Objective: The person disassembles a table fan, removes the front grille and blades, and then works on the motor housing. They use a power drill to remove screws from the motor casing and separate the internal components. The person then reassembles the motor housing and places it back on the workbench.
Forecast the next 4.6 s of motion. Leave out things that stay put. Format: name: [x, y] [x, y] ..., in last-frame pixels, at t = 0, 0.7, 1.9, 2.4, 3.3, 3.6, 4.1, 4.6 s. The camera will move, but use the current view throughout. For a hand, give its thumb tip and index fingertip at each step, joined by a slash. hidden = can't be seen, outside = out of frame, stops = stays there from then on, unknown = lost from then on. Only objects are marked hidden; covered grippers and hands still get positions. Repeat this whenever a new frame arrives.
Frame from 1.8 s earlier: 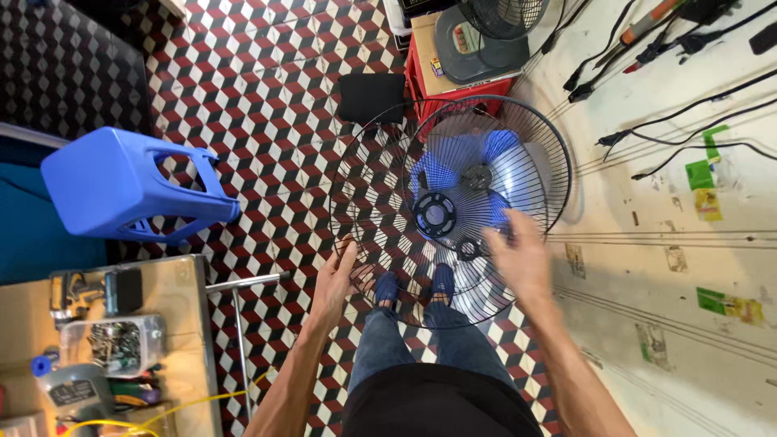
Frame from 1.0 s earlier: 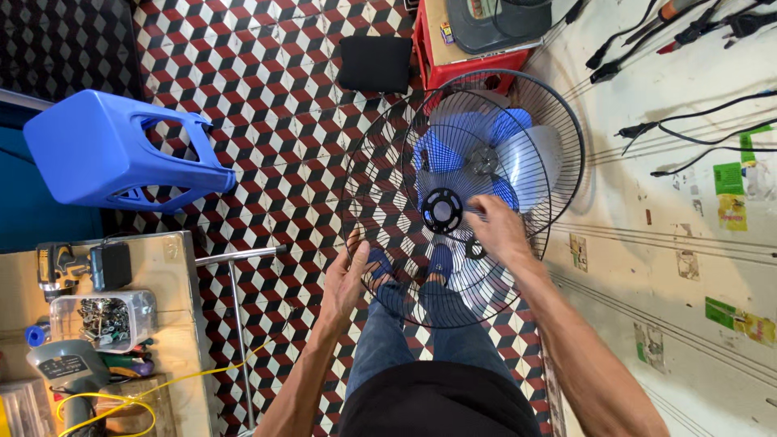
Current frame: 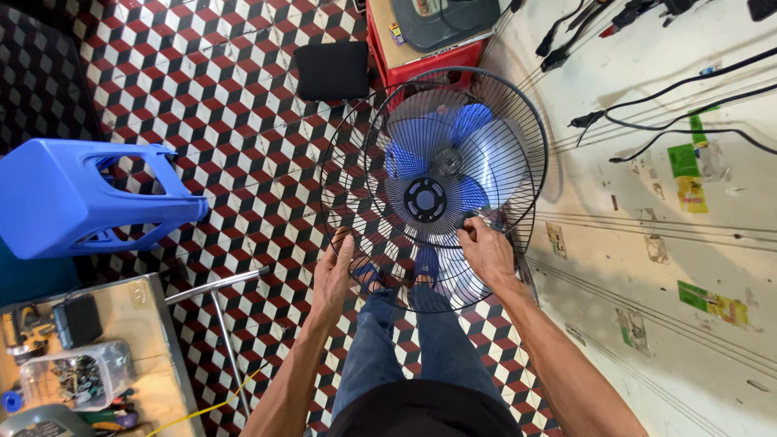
black wire rear fan grille with hub: [425, 199] [459, 161] [443, 161] stops
grey plastic ring nut: [469, 229] [500, 233] [197, 380] outside outside outside outside hidden
left hand: [347, 240]/[354, 233] [392, 193]/[386, 191] [252, 352]/[262, 316] outside outside outside outside outside
right hand: [460, 232]/[466, 225] [502, 250]/[509, 245] [288, 335]/[266, 320] outside outside outside outside outside

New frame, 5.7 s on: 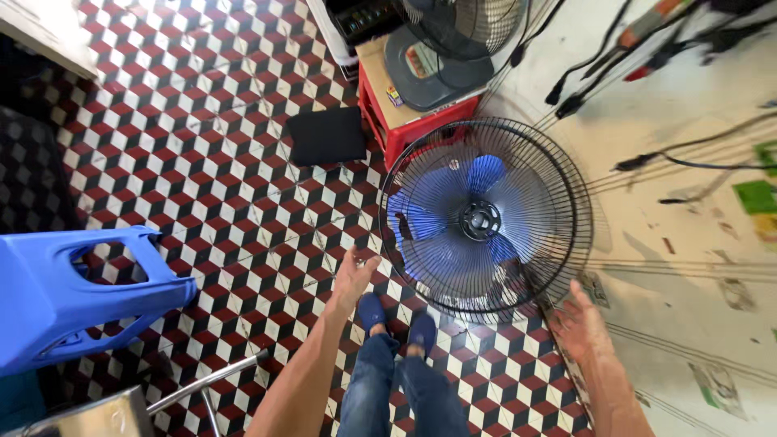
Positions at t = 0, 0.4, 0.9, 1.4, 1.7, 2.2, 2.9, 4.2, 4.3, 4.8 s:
black wire rear fan grille with hub: [483, 220] [482, 222] [381, 203] [183, 44] outside outside outside outside outside outside
black front fan grille with translucent blade: [478, 217] [476, 218] [379, 206] [182, 51] outside outside outside outside outside outside
left hand: [383, 251]/[354, 237] [390, 246]/[395, 231] [277, 274]/[280, 254] [71, 146]/[66, 128] outside/[7, 36] outside outside outside outside outside
right hand: [573, 274]/[564, 285] [561, 260]/[549, 263] [493, 214]/[488, 219] [308, 24]/[315, 44] outside outside outside outside outside outside

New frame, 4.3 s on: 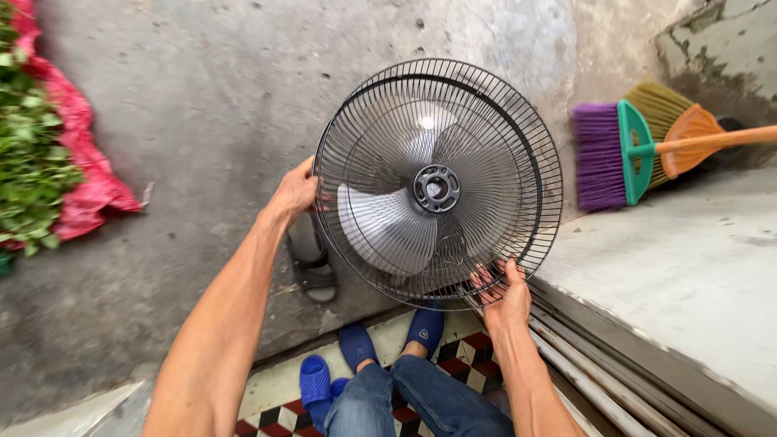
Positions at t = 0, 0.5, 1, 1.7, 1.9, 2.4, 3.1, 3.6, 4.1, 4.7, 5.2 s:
black wire rear fan grille with hub: [437, 188] [460, 179] [460, 179] [460, 179] hidden hidden hidden hidden hidden hidden hidden
black front fan grille with translucent blade: [430, 186] [457, 173] [457, 173] [457, 173] hidden hidden hidden hidden hidden hidden hidden
left hand: [335, 166]/[345, 151] [377, 158]/[355, 152] [319, 402]/[377, 376] outside outside outside outside outside outside outside outside
right hand: [514, 248]/[503, 250] [515, 238]/[544, 258] outside/[542, 412] outside outside outside outside outside outside outside outside

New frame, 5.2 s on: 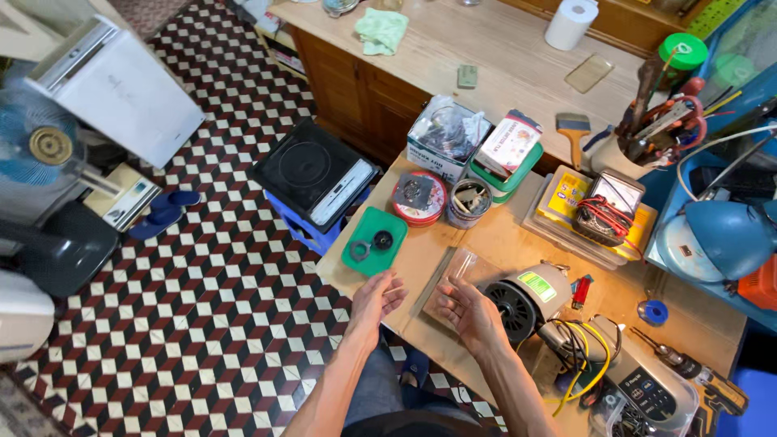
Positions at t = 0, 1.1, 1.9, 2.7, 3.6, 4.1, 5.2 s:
crumpled white tissue: hidden [472, 147] [451, 165] [486, 291] [512, 370] [505, 359] [480, 328]
left hand: [387, 275]/[395, 273] [474, 149]/[470, 147] [440, 164]/[440, 162] [478, 273]/[483, 286] [468, 272]/[467, 288] [523, 342]/[512, 330] [457, 323]/[486, 328]
right hand: [460, 280]/[450, 281] [498, 311]/[486, 310] [481, 269]/[469, 266] [502, 303]/[497, 300] [519, 368]/[506, 367] [535, 347]/[510, 330] [481, 328]/[484, 312]

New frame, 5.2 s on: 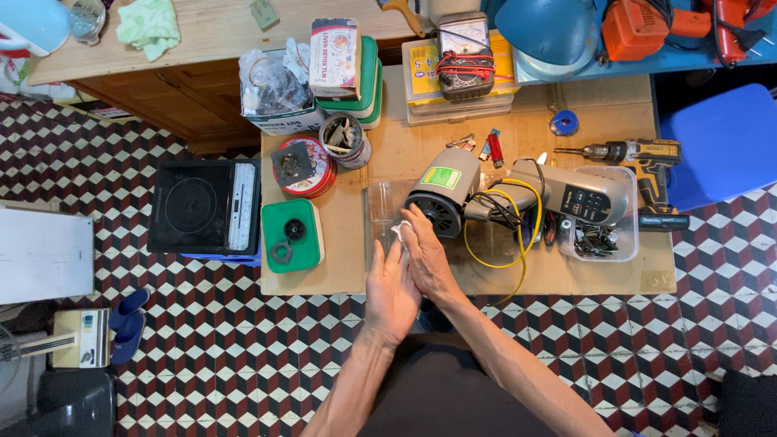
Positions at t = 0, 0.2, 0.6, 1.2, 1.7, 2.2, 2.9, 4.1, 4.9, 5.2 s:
crumpled white tissue: [401, 232] [397, 232] [402, 250] [500, 248] [493, 251] [460, 254] [479, 227] hidden hidden hidden
grey fan motor with control panel and wires: [447, 191] [447, 191] [447, 191] [452, 206] [453, 208] [409, 211] [422, 178] [480, 171] [525, 178] [523, 159]
small open tin can with scraps: [345, 140] [345, 140] [345, 140] [345, 140] [345, 140] [345, 140] [345, 140] [345, 140] [345, 140] [384, 142]
left hand: [373, 244]/[406, 228] [371, 254]/[404, 239] [387, 243]/[411, 239] [411, 218]/[406, 203] [427, 194]/[433, 201] [380, 178]/[378, 209] [412, 140]/[398, 175] [412, 165]/[420, 162] [366, 151]/[332, 114] [404, 162]/[378, 122]
right hand: [402, 231]/[400, 215] [404, 233]/[398, 227] [404, 251]/[404, 228] [506, 230]/[497, 248] [486, 221]/[483, 235] [455, 225]/[448, 239] [482, 196]/[459, 221] [490, 217]/[513, 218] [525, 236]/[551, 239] [517, 220]/[539, 221]

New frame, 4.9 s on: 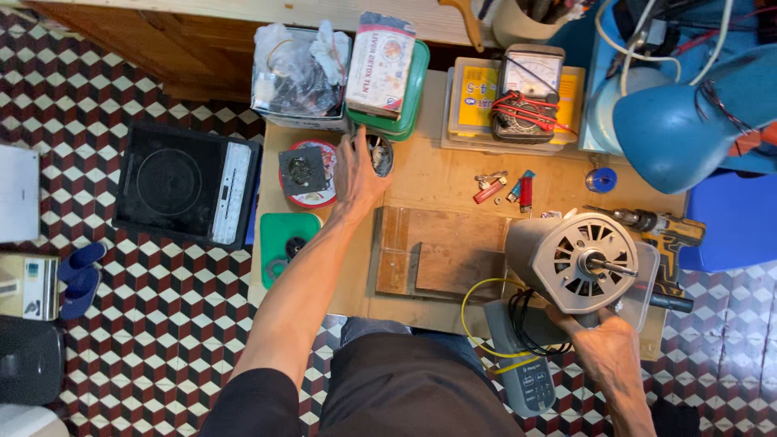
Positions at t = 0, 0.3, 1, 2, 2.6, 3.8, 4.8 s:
crumpled white tissue: hidden hidden hidden [539, 278] [580, 355] [546, 241] [555, 253]
grey fan motor with control panel and wires: [573, 262] [581, 244] [524, 176] [496, 207] [508, 211] stops
small open tin can with scraps: [373, 158] [418, 175] [467, 201] [436, 223] hidden hidden hidden
left hand: [391, 168]/[361, 121] [433, 193]/[415, 145] [472, 219]/[474, 146] [440, 233]/[430, 196] [576, 363]/[591, 346] [555, 222]/[574, 211] [539, 252]/[572, 241]
right hand: [551, 311]/[571, 310] [547, 293]/[564, 289] [508, 237]/[518, 244] [520, 270]/[536, 251] [609, 368]/[583, 341] [665, 296]/[588, 268] [571, 280]/[568, 246]

